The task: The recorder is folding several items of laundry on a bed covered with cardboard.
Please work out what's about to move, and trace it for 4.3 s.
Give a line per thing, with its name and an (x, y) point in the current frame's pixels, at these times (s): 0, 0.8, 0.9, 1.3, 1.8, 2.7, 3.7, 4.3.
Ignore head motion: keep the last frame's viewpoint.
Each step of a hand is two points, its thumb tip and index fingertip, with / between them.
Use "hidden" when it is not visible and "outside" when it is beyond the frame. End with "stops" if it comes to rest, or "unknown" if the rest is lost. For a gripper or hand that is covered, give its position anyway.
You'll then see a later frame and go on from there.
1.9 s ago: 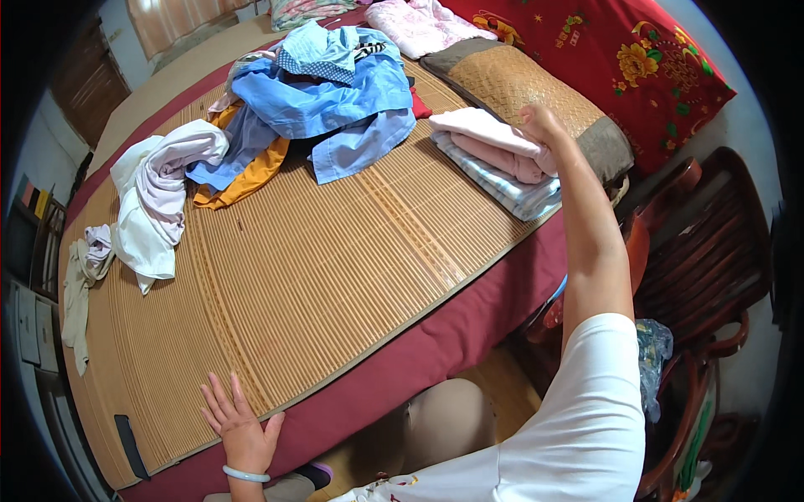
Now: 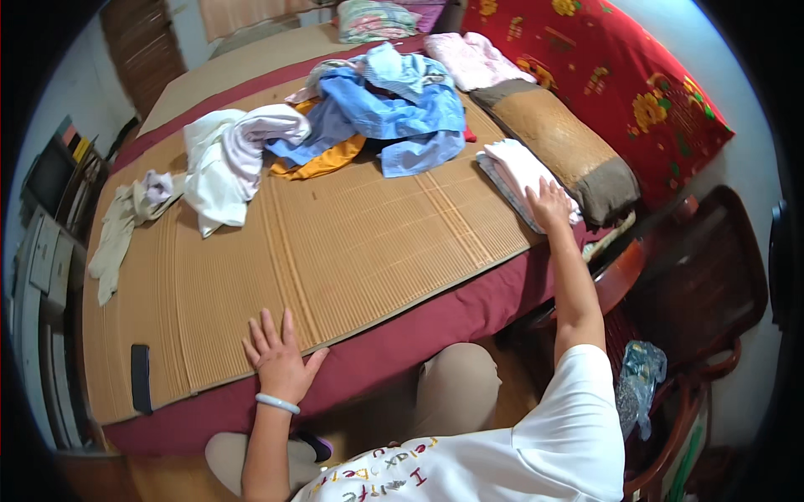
pale lavender T-shirt: (259, 136) (259, 136) (259, 136) (259, 136) (268, 133) (332, 301) (279, 362) (322, 298)
left hand: (320, 352)/(282, 312) (339, 341)/(297, 302) (340, 338)/(298, 300) (345, 341)/(302, 303) (352, 341)/(308, 299) (252, 312)/(277, 294) (102, 183)/(114, 178) (199, 197)/(201, 201)
right hand: (526, 190)/(543, 178) (506, 182)/(521, 166) (487, 163)/(498, 154) (311, 169)/(318, 163) (273, 147)/(278, 143) unknown

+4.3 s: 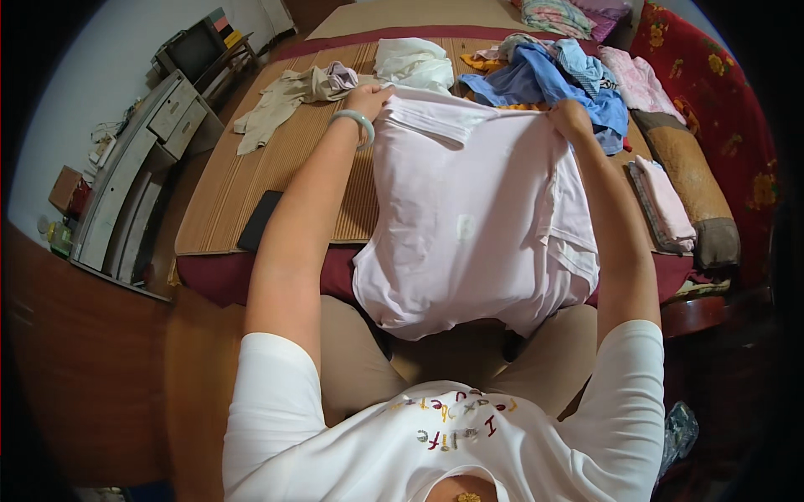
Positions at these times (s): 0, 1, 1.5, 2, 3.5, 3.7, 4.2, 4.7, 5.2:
pale lavender T-shirt: (471, 216) (458, 243) (452, 247) (523, 268) (512, 218) (500, 247) (482, 246) (465, 246) (470, 246)
left hand: (393, 93)/(390, 98) (378, 268)/(362, 243) (371, 273)/(366, 266) (414, 307)/(421, 295) (375, 77)/(374, 72) (377, 176)/(376, 175) (378, 187)/(380, 195) (365, 222)/(361, 225) (354, 211)/(350, 212)
right hand: (550, 118)/(555, 119) (416, 152)/(431, 134) (534, 113)/(525, 116) (628, 205)/(623, 198) (620, 192)/(613, 183) (610, 196)/(605, 193) (550, 183)/(550, 173) (549, 182)/(553, 177) (562, 178)/(564, 171)

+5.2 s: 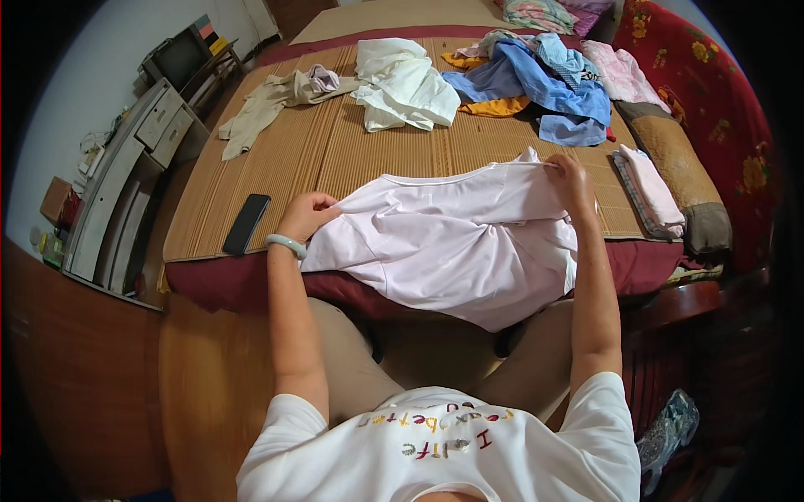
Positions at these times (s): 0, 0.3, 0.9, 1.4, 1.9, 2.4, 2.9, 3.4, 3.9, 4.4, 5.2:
pale lavender T-shirt: (452, 238) (449, 223) (439, 204) (440, 252) (438, 257) (433, 264) (436, 268) (437, 265) (436, 269) (436, 272) (394, 264)
left hand: (338, 210)/(334, 211) (316, 182)/(315, 175) (230, 170)/(229, 165) (201, 279)/(187, 274) (427, 187)/(430, 175) (418, 192)/(424, 170) (421, 195)/(422, 173) (417, 189)/(413, 172) (419, 194)/(423, 181) (428, 202)/(431, 179) (330, 201)/(323, 204)
right hand: (548, 169)/(550, 162) (585, 151)/(583, 139) (649, 158)/(654, 151) (616, 190)/(634, 175) (448, 182)/(448, 169) (434, 192)/(443, 167) (435, 199)/(447, 187) (442, 196)/(445, 192) (433, 197)/(439, 193) (436, 193)/(440, 193) (448, 271)/(440, 268)

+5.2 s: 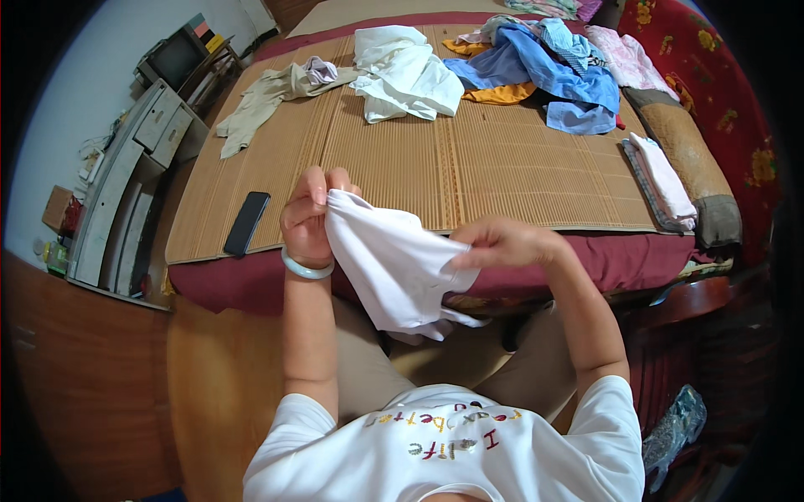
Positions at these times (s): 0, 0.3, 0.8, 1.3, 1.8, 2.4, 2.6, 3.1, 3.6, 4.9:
pale lavender T-shirt: (396, 264) (369, 270) (362, 254) (367, 257) (401, 234) (416, 227) (421, 233) (422, 272) (395, 271) (401, 284)
left hand: (326, 200)/(319, 203) (284, 194)/(288, 204) (299, 186)/(297, 185) (301, 187)/(300, 181) (308, 190)/(302, 184) (324, 183)/(326, 171) (345, 179)/(349, 156) (434, 228)/(432, 194) (356, 221)/(362, 211) (406, 235)/(404, 227)
right hand: (454, 269)/(446, 265) (410, 321)/(417, 311) (399, 323)/(402, 311) (412, 297)/(408, 281) (489, 185)/(482, 179) (511, 162)/(521, 140) (501, 165)/(511, 140) (416, 198)/(413, 165) (425, 292)/(406, 210) (416, 250)/(418, 217)

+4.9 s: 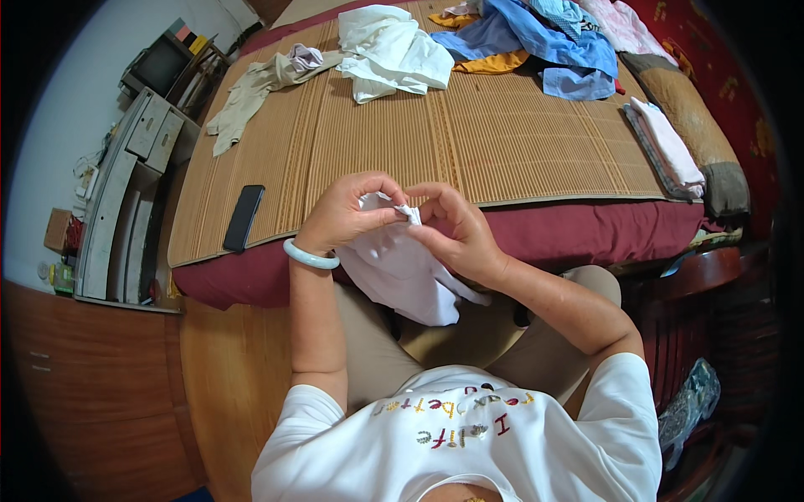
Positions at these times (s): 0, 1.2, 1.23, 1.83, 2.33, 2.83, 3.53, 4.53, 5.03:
pale lavender T-shirt: (400, 266) (396, 269) (396, 266) (350, 264) (412, 191) (436, 198) (415, 107) (397, 193) (400, 198)
left hand: (401, 215)/(399, 207) (407, 224)/(404, 215) (404, 221)/(399, 212) (207, 187)/(225, 170) (200, 180)/(212, 171) (248, 159)/(259, 156) (275, 143)/(286, 146) (236, 183)/(242, 181) (241, 188)/(246, 183)
right hand: (413, 230)/(412, 196) (419, 213)/(422, 192) (419, 209)/(422, 189) (422, 302)/(417, 286) (574, 135)/(573, 110) (584, 151)/(586, 137) outside outside outside

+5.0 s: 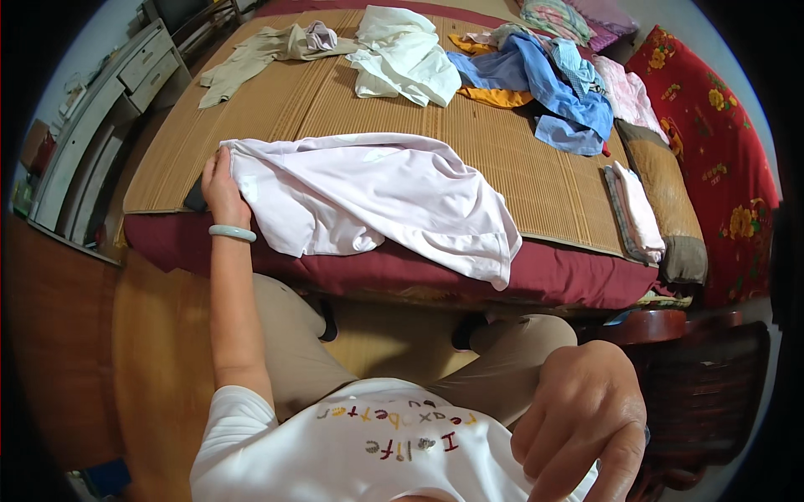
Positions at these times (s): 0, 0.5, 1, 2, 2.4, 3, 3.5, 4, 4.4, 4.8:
pale lavender T-shirt: (373, 198) (373, 199) (374, 198) (376, 196) (372, 195) (367, 158) (387, 152) (416, 202) (406, 193) (407, 193)
left hand: (221, 146)/(227, 143) (224, 145)/(231, 143) (228, 140)/(234, 142) (229, 139)/(236, 140) (221, 141)/(229, 141) (219, 134)/(229, 134) (261, 118)/(268, 122) (269, 160)/(274, 163) (260, 150)/(267, 155) (257, 150)/(262, 154)
right hand: outside (604, 491)/outside (604, 486)/outside (628, 501)/outside (505, 200)/(495, 184) (506, 105)/(499, 121) (552, 115)/(554, 114) (565, 196)/(560, 191) (542, 140)/(542, 142) (535, 212)/(539, 223)

